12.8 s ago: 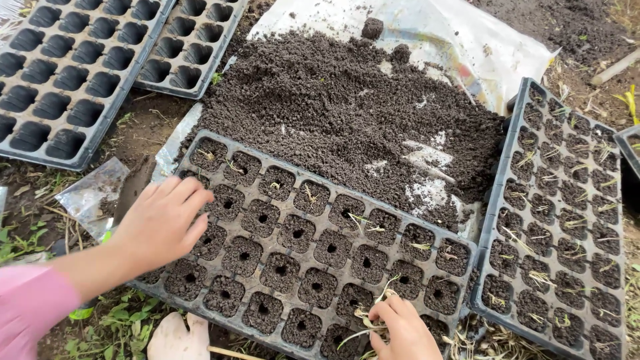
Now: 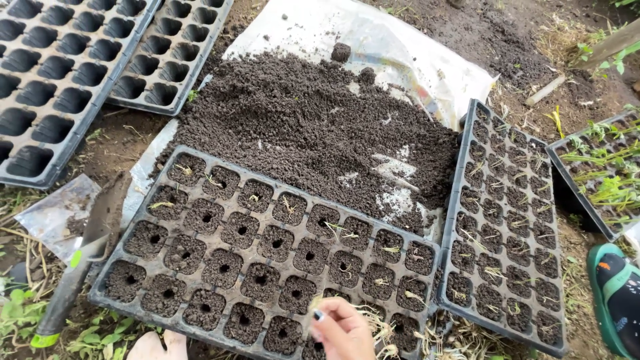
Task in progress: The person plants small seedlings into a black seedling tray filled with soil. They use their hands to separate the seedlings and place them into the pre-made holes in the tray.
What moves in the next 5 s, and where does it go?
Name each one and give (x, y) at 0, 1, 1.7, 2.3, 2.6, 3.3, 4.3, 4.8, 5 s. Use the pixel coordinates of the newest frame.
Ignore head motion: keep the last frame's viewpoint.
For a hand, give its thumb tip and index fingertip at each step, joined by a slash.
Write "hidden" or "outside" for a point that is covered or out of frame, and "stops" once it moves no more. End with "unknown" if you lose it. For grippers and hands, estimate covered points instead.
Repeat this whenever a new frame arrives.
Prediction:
small curved seedling: (316, 304) (310, 252) (307, 255) stops
small bulb seedling: hidden hidden hidden (319, 321) (285, 285) (277, 243) stops
left hand: (131, 357)/(141, 359) (306, 251)/(302, 254) (309, 259)/(306, 251) (308, 315)/(315, 314) (276, 279)/(281, 289) (270, 241)/(268, 244) (264, 256)/(265, 247) (317, 329)/(327, 301) (322, 328)/(328, 325)
right hand: (312, 316)/(311, 313) (411, 309)/(414, 294) (331, 325)/(342, 319) (317, 323)/(319, 318) (343, 327)/(326, 320) (376, 311)/(369, 309) (366, 341)/(364, 336) (349, 335)/(347, 329) (332, 337)/(332, 331)

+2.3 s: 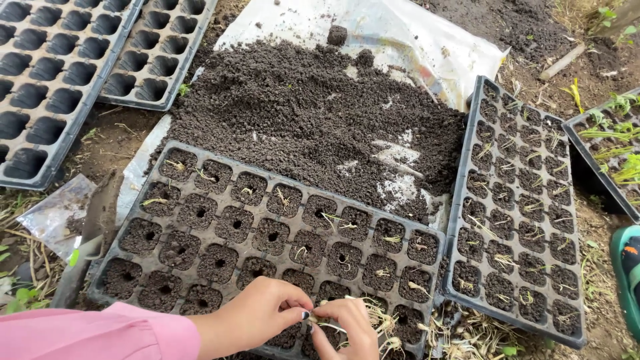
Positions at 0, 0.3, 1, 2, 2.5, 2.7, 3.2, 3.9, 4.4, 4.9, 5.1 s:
small bulb seedling: (313, 319) (276, 283) (273, 239) (268, 236) stops
small pale seedling: hidden hidden hidden hidden (338, 327) (326, 329) (283, 265) hidden hidden (236, 220) (236, 220)
long white-green seedling: hidden hidden hidden hidden hidden hidden (331, 327) (331, 327) (332, 328) (306, 333) (294, 317)
left hand: (305, 312)/(313, 311) (271, 277)/(276, 287) (267, 237)/(266, 240) (260, 253)/(261, 243) (313, 328)/(324, 297) (318, 325)/(325, 323) (272, 266)/(278, 276) (208, 232)/(226, 228) (222, 231)/(240, 219) (298, 333)/(292, 338) (272, 314)/(273, 328)
right hand: (313, 321)/(316, 315) (343, 324)/(325, 317) (378, 306)/(371, 304) (370, 337)/(368, 331) (349, 332)/(347, 326) (330, 334)/(330, 329) (344, 323)/(339, 319) (362, 315)/(356, 313) (346, 331)/(346, 326) (311, 333)/(312, 328) (306, 334)/(309, 321)

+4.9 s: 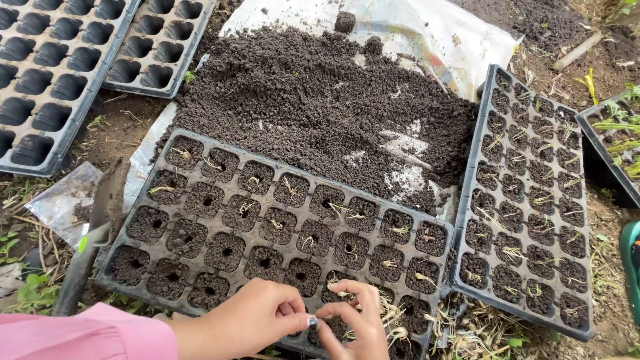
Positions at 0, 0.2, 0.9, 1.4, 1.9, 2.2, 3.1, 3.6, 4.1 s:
long white-green seedling: (315, 320) (303, 304) (201, 202) (202, 201) (196, 201) stops
white bulb seedling: hidden hidden hidden hidden (369, 305) (360, 307) (314, 309) (289, 307) (243, 284)
left hand: (306, 320)/(300, 325) (280, 301)/(281, 314) (182, 202)/(168, 214) (187, 201)/(182, 206) (229, 232)/(233, 219) (290, 290)/(300, 282) (292, 308)/(304, 312) (273, 308)/(283, 309) (229, 284)/(236, 287)
right hand: (319, 320)/(320, 315) (314, 321)/(317, 308) (352, 307)/(353, 290) (390, 324)/(383, 314) (371, 310)/(370, 303) (366, 314)/(370, 302) (335, 314)/(336, 311) (317, 321)/(309, 290) (319, 309)/(317, 304)

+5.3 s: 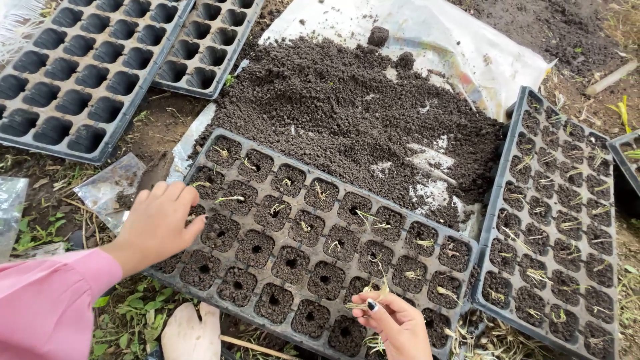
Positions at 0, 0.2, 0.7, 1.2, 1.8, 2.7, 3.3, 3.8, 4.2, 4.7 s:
white bulb seedling: (196, 227) (184, 219) (184, 219) (184, 219) (184, 219) hidden hidden hidden hidden hidden
pale bulb seedling: (356, 306) (348, 315) (331, 322) (314, 305) (307, 328) (220, 230) (222, 234) (216, 233) (223, 233) hidden
thin pale seedling: (378, 292) (372, 301) (313, 351) (310, 331) (318, 329) (362, 298) (385, 299) (392, 297) (397, 294) (426, 291)
left hand: (205, 216)/(199, 210) (262, 255)/(266, 253) (324, 330)/(332, 324) (306, 309)/(309, 313) (305, 328)/(311, 332) (211, 232)/(202, 243) (208, 232)/(206, 238) (209, 231)/(199, 236) (210, 232)/(209, 238) (205, 232)/(221, 233)
right hand: (370, 305)/(362, 296) (355, 310)/(344, 303) (313, 339)/(310, 345) (319, 337)/(326, 318) (315, 332)/(314, 326) (367, 302)/(359, 292) (395, 298)/(383, 290) (401, 298)/(389, 290) (405, 300)/(394, 290) (434, 300)/(424, 288)

